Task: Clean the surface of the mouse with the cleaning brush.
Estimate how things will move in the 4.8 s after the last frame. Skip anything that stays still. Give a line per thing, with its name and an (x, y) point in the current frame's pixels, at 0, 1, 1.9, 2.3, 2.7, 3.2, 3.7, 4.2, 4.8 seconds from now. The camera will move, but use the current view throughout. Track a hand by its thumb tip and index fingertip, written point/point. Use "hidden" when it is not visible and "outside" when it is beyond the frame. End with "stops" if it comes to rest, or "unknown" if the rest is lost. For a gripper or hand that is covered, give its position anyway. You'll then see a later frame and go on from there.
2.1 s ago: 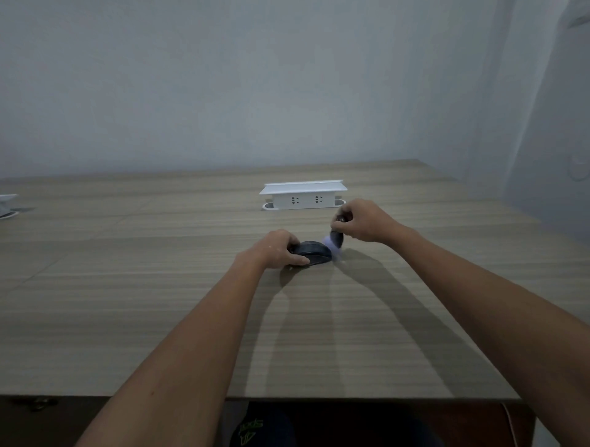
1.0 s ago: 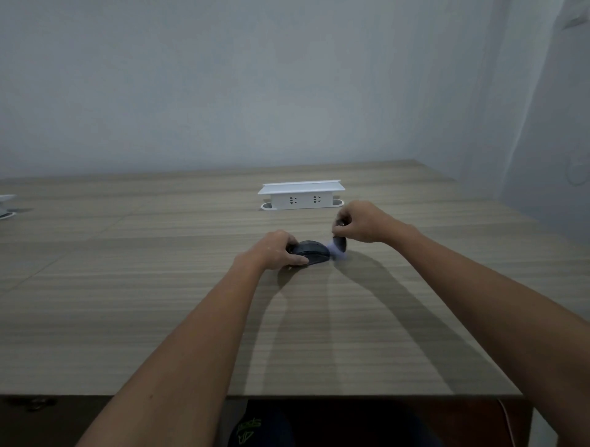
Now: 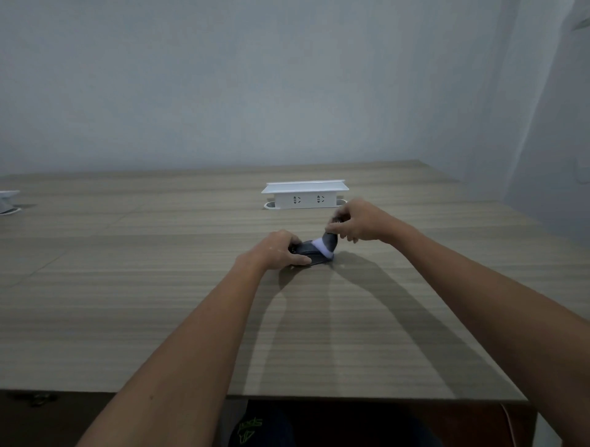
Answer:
black cleaning brush with pale bristles: (330, 239) (347, 239) (336, 233) (327, 228) (313, 229) (320, 228) (337, 235) stops
right hand: (331, 227)/(335, 233) (340, 227)/(344, 232) (330, 224)/(333, 229) (321, 218)/(328, 221) (311, 217)/(320, 224) (314, 218)/(321, 222) (330, 225)/(335, 231) (334, 228)/(340, 235) (336, 226)/(341, 233)

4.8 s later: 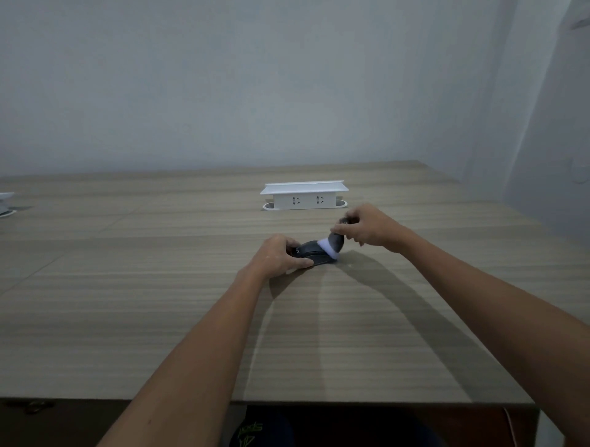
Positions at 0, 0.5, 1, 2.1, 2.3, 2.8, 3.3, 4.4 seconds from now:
black cleaning brush with pale bristles: (336, 240) (339, 237) (350, 243) (331, 244) (347, 239) (326, 248) (335, 237) (325, 251)
left hand: (311, 262)/(307, 254) (315, 262)/(303, 259) (310, 249)/(308, 251) (310, 244)/(307, 250) stops
right hand: (337, 227)/(341, 234) (341, 228)/(343, 235) (350, 234)/(349, 238) (330, 232)/(339, 241) (343, 229)/(349, 236) (325, 238)/(330, 245) (332, 225)/(339, 233) (325, 239)/(328, 245)

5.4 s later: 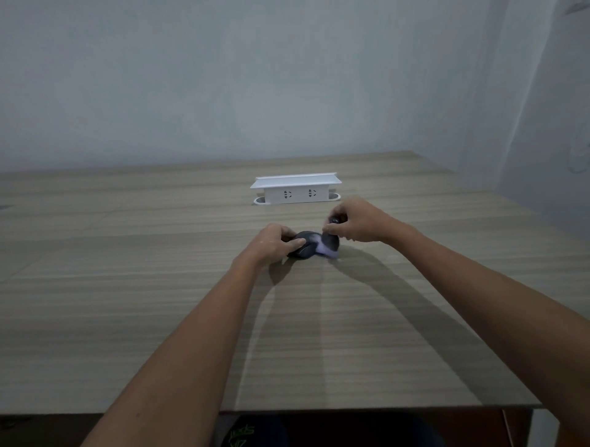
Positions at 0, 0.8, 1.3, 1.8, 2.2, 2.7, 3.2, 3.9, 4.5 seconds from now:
black computer mouse: (305, 245) (304, 245) (308, 248) (314, 248) (314, 248) (322, 251) (321, 253) stops
black cleaning brush with pale bristles: (330, 239) (328, 239) (337, 235) (336, 218) (337, 226) (342, 229) (335, 228) (333, 235) (341, 234)
left hand: (303, 241)/(301, 240) (305, 240)/(299, 240) (309, 237)/(301, 245) (298, 249)/(304, 225) (305, 261)/(317, 234) (313, 261)/(318, 235) (313, 263)/(313, 239) (314, 265)/(310, 242) (316, 266)/(307, 248)
right hand: (329, 228)/(333, 234) (324, 227)/(326, 234) (337, 221)/(338, 228) (336, 202)/(338, 209) (335, 213)/(338, 219) (341, 217)/(344, 223) (335, 215)/(338, 222) (332, 223)/(337, 229) (342, 222)/(343, 228)

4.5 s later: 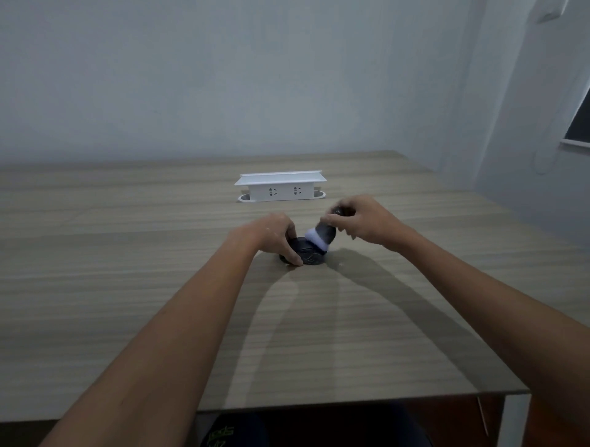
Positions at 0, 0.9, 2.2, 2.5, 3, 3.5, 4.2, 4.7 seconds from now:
black cleaning brush with pale bristles: (325, 230) (334, 225) (333, 242) (332, 241) (318, 249) (333, 238) (321, 247) (331, 241)
left hand: (301, 263)/(292, 245) (313, 263)/(284, 250) (299, 239)/(304, 236) stops
right hand: (326, 219)/(327, 225) (334, 218)/(333, 223) (331, 232)/(330, 236) (330, 230)/(330, 235) (319, 238)/(319, 240) (331, 228)/(330, 232) (320, 234)/(321, 237) (329, 229)/(329, 232)

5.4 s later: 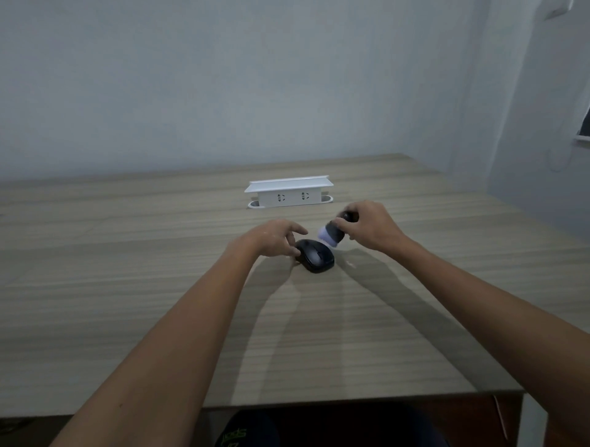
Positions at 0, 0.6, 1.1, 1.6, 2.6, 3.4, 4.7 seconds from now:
black cleaning brush with pale bristles: (336, 230) (346, 251) (333, 254) (344, 241) (334, 247) (344, 252) (333, 262)
left hand: (298, 253)/(305, 232) (311, 269)/(316, 240) (312, 269)/(317, 242) (312, 270)/(317, 242) (306, 267)/(316, 242) (309, 256)/(302, 253) (318, 253)/(302, 253)
right hand: (338, 221)/(339, 227) (343, 238)/(346, 241) (331, 240)/(331, 241) (340, 230)/(340, 234) (331, 238)/(330, 241) (342, 240)/(342, 243) (333, 247)/(333, 249)

